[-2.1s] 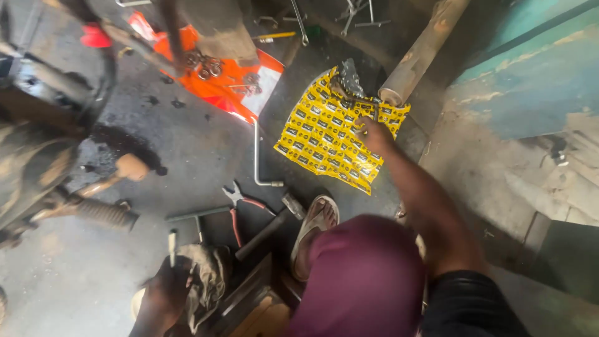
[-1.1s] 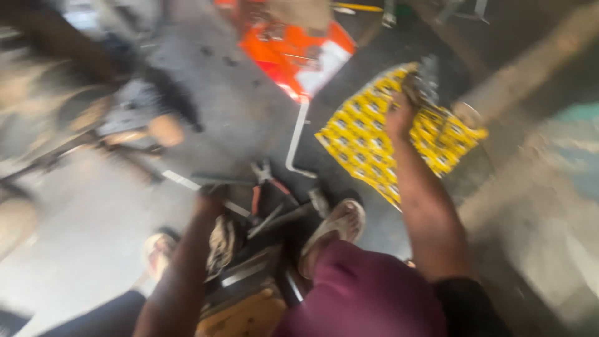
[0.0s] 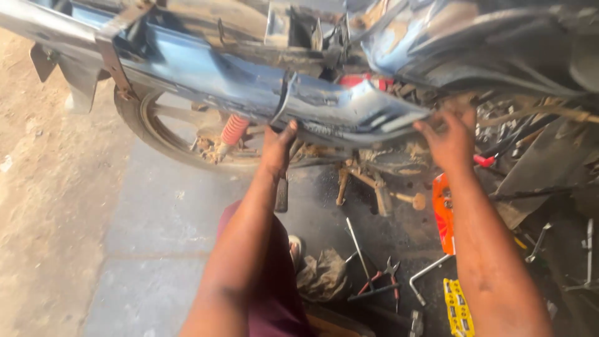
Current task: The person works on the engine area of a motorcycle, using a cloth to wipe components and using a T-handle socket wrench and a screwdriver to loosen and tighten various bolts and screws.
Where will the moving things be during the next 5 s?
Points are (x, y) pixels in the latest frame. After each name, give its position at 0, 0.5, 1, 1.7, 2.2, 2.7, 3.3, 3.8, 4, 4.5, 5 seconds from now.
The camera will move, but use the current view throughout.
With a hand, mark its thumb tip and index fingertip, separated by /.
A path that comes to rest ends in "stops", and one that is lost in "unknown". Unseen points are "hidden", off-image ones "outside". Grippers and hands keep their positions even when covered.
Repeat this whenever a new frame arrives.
blue-grey motorcycle side panel: (351, 112) (394, 191) outside (228, 33) (218, 31) stops
dirty beige cloth: (322, 275) (322, 275) (322, 275) (322, 275) (328, 281) (356, 239) (378, 202) (362, 116) (411, 165) (374, 244) (377, 244)
left hand: (292, 121)/(277, 109) (328, 189)/(311, 155) outside (298, 179)/(300, 174) (355, 276)/(351, 251) (363, 224)/(356, 218) (371, 211)/(382, 201) (344, 175)/(352, 179) (348, 174)/(353, 179) (368, 237)/(368, 214) (376, 268)/(396, 232)
right hand: (414, 126)/(433, 120) (484, 200)/(497, 197) (487, 178)/(486, 167) (474, 287)/(480, 274) (327, 283)/(339, 275) (375, 234)/(375, 223) (388, 194)/(404, 183) (364, 138)/(369, 121) (409, 187)/(421, 170) (375, 250)/(383, 222) (391, 251)/(381, 238)

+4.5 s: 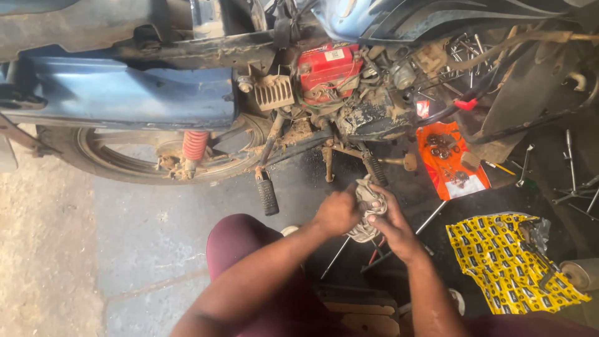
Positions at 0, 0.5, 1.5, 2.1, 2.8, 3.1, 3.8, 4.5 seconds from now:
dirty beige cloth: (367, 210) (370, 208) (354, 200) (380, 203) (379, 234) (401, 221) (391, 227) (388, 230)
left hand: (360, 207)/(354, 183) (377, 238)/(388, 195) (359, 183)/(362, 182) (365, 185)/(391, 187) (390, 243)/(392, 202) (330, 140)/(321, 129) (303, 114)/(305, 114) (301, 108)/(306, 106)
right hand: (371, 219)/(371, 188) (387, 214)/(373, 203) (397, 218)/(418, 194) (384, 202)/(398, 186) (380, 209)/(380, 202) (420, 205)/(409, 204) (410, 209)/(401, 207) (408, 211)/(399, 208)

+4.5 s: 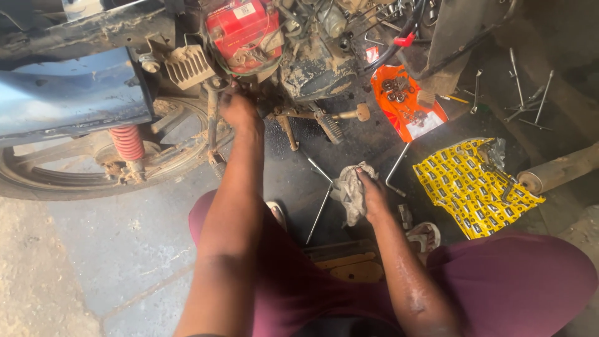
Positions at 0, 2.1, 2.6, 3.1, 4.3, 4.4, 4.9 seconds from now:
dirty beige cloth: (352, 192) (366, 68) (338, 75) (346, 179) (273, 212) stops
left hand: (234, 86)/(239, 83) (284, 165)/(282, 166) (311, 176)/(309, 166) (331, 183)/(328, 174) (306, 168)/(298, 148) (306, 158)/(297, 141) (317, 157)/(306, 143)
right hand: (361, 169)/(354, 168) (350, 98)/(354, 72) (335, 53)/(338, 33) (322, 204)/(324, 187) (314, 109)/(320, 99) (305, 78)/(319, 60) (299, 72)/(307, 56)

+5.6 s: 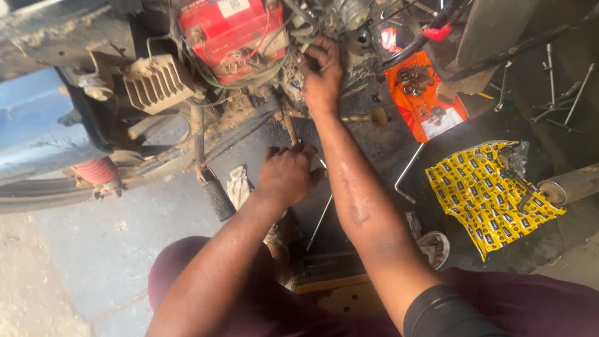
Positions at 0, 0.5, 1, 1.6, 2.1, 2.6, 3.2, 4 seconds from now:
left hand: (322, 173)/(312, 150) (321, 180)/(307, 158) (330, 186)/(314, 162) (329, 185)/(313, 160) (326, 184)/(314, 159) (327, 184)/(316, 158) (321, 189)/(309, 162) (323, 189)/(312, 161)
right hand: (298, 57)/(312, 40) (312, 72)/(319, 52) (308, 55)/(318, 39) (305, 56)/(322, 33) (304, 59)/(313, 36) (295, 68)/(300, 55) (303, 66)/(307, 56) (300, 62)/(300, 49)

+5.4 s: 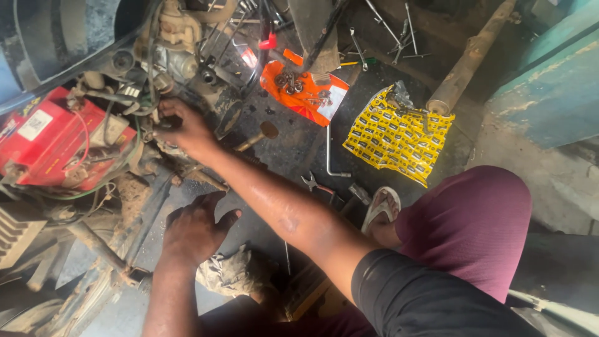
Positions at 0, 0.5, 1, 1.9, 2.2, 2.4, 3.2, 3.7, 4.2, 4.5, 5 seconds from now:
left hand: (240, 211)/(221, 192) (235, 210)/(218, 190) (233, 212)/(219, 190) (233, 209)/(216, 189) (174, 159)/(164, 152) (162, 148)/(158, 140) (161, 149)/(165, 140) (159, 145)/(161, 137) stops
right hand: (157, 135)/(159, 108) (165, 129)/(164, 114) (164, 128)/(164, 109) (162, 129)/(162, 103) (161, 123)/(160, 103) (161, 129)/(157, 104) (159, 133)/(157, 110) (157, 128)/(160, 106) stops

